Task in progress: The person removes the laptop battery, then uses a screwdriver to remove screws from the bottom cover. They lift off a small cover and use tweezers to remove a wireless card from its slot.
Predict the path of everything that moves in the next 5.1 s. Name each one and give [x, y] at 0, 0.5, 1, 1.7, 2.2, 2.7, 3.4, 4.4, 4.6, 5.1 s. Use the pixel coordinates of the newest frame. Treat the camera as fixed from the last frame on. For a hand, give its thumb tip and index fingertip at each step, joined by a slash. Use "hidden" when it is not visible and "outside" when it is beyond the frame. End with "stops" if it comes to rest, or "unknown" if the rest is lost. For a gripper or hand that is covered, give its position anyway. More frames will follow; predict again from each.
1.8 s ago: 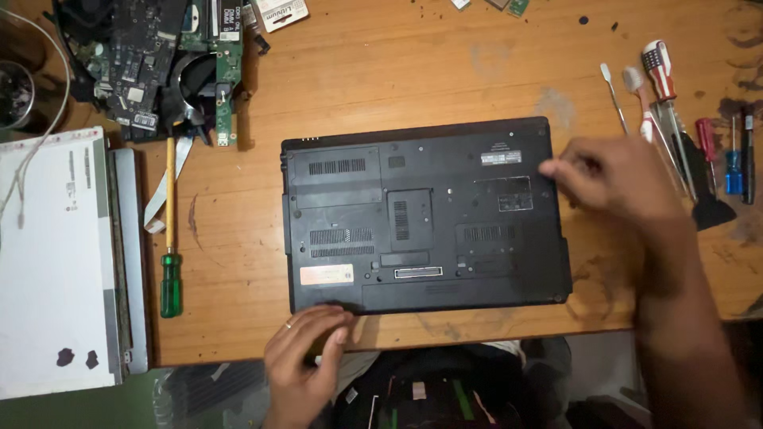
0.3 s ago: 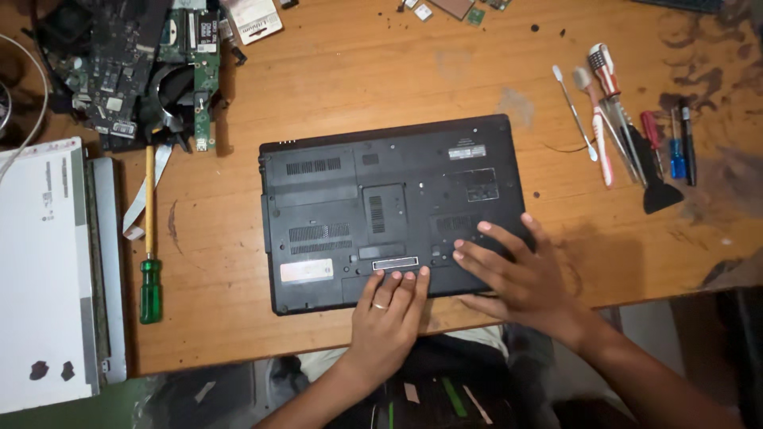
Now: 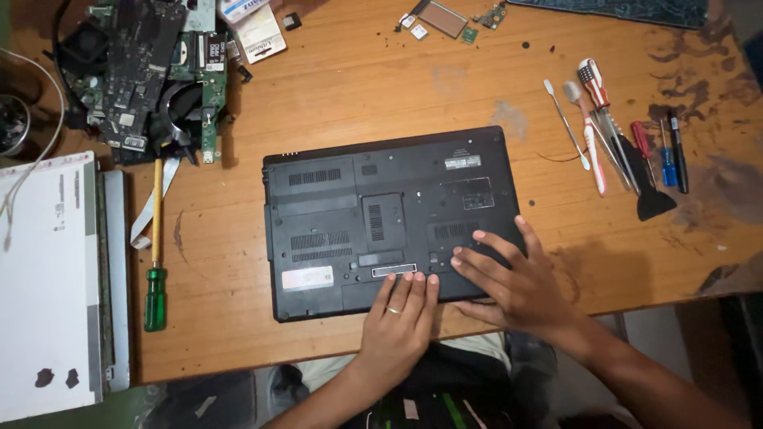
black laptop battery: [415, 292] [417, 291] [420, 291] [420, 289] [424, 296] [433, 257] [372, 166] [382, 198] [398, 228] [407, 167]
left hand: [426, 316]/[432, 277] [430, 315]/[434, 280] [416, 308]/[416, 270] [419, 300]/[418, 272] [409, 320]/[419, 280] [397, 283]/[394, 260] [365, 180]/[358, 145] [359, 178]/[388, 160] [382, 197]/[413, 196] [368, 223]/[374, 149]
right hand: [456, 304]/[458, 262] [456, 305]/[461, 262] [457, 303]/[465, 261] [451, 300]/[463, 258] [473, 311]/[460, 257] [478, 311]/[476, 233] [448, 178]/[434, 158] [473, 198]/[411, 170] [456, 180]/[409, 181] [484, 151]/[461, 174]

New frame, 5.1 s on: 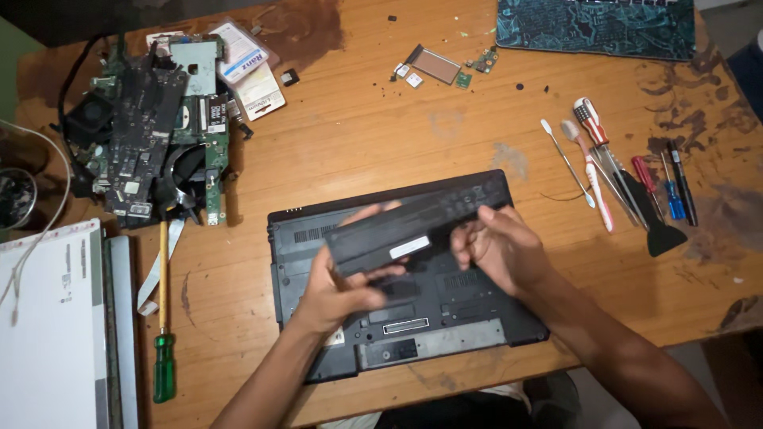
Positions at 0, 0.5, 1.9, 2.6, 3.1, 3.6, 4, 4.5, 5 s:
black laptop battery: [411, 229] [388, 232] [374, 213] [360, 215] [374, 227] [364, 220] [359, 218] stops
pink and white toothbrush: [590, 174] [590, 159] [400, 300] [418, 257] [484, 162] [408, 316] [407, 304] [416, 293] [423, 272]
left hand: [376, 297]/[377, 213] [356, 275]/[347, 212] [391, 270]/[349, 234] [377, 267]/[327, 237] [385, 280]/[340, 246] [381, 265]/[335, 234] stops
right hand: [487, 208]/[466, 231] [587, 177]/[607, 186] [429, 307]/[409, 283] [445, 268]/[433, 242] [493, 192]/[492, 160] [440, 310]/[417, 290] [442, 311]/[420, 289] [446, 297]/[423, 277] [451, 286]/[428, 268]

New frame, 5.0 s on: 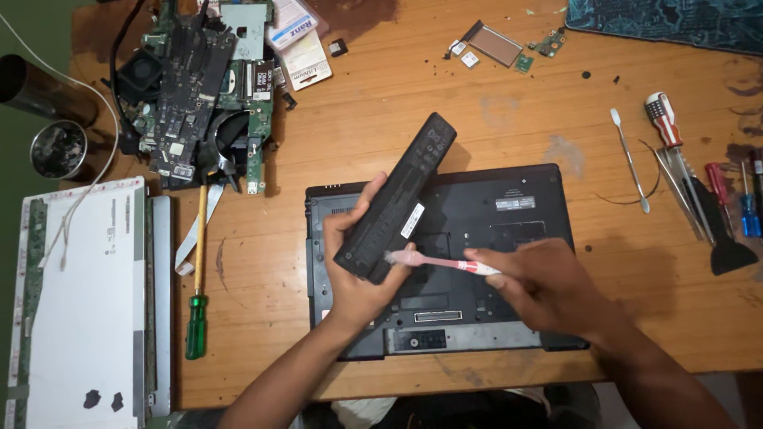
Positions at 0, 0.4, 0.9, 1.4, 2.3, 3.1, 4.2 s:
black laptop battery: [396, 198] [395, 207] [394, 212] [410, 228] [588, 244] [648, 242] [242, 286]
pink and white toothbrush: [459, 265] [462, 272] [481, 252] [674, 160] stops
left hand: [419, 253]/[369, 213] [419, 248]/[370, 214] [412, 245]/[368, 216] [381, 253]/[367, 211] [425, 259]/[424, 210] [306, 191]/[301, 173] [260, 270]/[218, 283]
right hand: [487, 282]/[465, 261] [486, 285]/[462, 266] [515, 264]/[493, 243] [704, 196]/[719, 170] [595, 284]/[615, 239] [641, 282]/[674, 258] [573, 285]/[590, 257]

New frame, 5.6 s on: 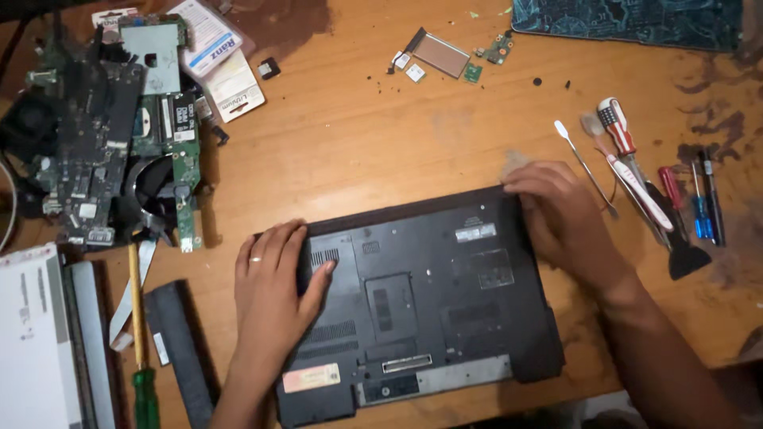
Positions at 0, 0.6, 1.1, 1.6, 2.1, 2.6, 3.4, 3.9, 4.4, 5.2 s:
black laptop: [405, 304] [417, 302] [426, 307] stops
stars-and-stripes screwdriver: [627, 151] [642, 151] [685, 127] [693, 124] [589, 155] [559, 169] [562, 174] [552, 170] [504, 240] [418, 342]
left hand: [330, 265]/[302, 226] [322, 267]/[287, 217] [153, 296]/[151, 250] [77, 321]/[129, 259] [424, 225]/[419, 211] [523, 207]/[543, 193] [521, 207]/[529, 202] [530, 218]/[509, 196] [504, 210]/[515, 209] [475, 195]/[493, 198]
right hand: [526, 204]/[503, 190] [656, 153]/[669, 148] [670, 134]/[678, 134] [694, 135]/[680, 142] [562, 174]/[551, 182] [540, 191]/[537, 187] [554, 195]/[578, 164] [536, 202]/[539, 183] [526, 193]/[516, 193] [453, 341]/[445, 326]

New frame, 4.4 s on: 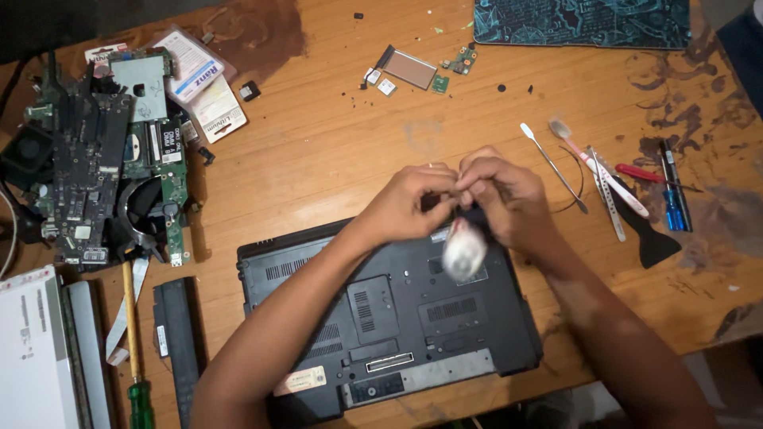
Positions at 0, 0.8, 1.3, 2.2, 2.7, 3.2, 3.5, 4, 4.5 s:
stars-and-stripes screwdriver: [461, 232] [388, 340] [551, 135] [511, 150] [499, 152] [563, 118] [586, 112] [580, 119] [550, 96]
left hand: [453, 202]/[462, 200] [428, 191]/[444, 193] [460, 202]/[475, 188] [468, 206]/[466, 188] [474, 205]/[463, 183] [449, 188]/[457, 178] [453, 213]/[453, 203] stops
right hand: [469, 184]/[459, 184] [414, 333]/[405, 318] [512, 161]/[511, 154] [481, 179]/[487, 158] [475, 179]/[472, 159] [519, 152]/[510, 139] [537, 141]/[530, 128] [536, 141]/[531, 130] [543, 145]/[539, 135]

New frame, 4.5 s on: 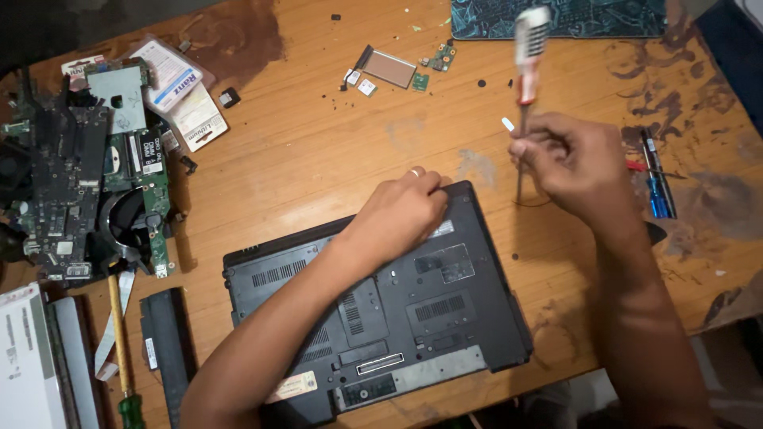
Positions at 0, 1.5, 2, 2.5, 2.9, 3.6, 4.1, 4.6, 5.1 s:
stars-and-stripes screwdriver: [526, 95] [480, 150] stops
thin metal spudger: [513, 131] [526, 151] [491, 213] [479, 213] [471, 197] [458, 170] [448, 161] [469, 132] [533, 192]
left hand: [439, 212]/[436, 204] [416, 171]/[408, 165] [422, 180]/[412, 174] [413, 177]/[414, 171] [414, 179]/[415, 173] [416, 182]/[416, 176] [431, 236]/[440, 189] stops
right hand: [522, 144]/[517, 134] [542, 147]/[543, 151] [508, 213]/[505, 208] [510, 219]/[499, 213] [500, 212]/[493, 208] [486, 163]/[472, 160] [475, 161]/[458, 157] [494, 142]/[478, 136] [510, 193]/[511, 191]

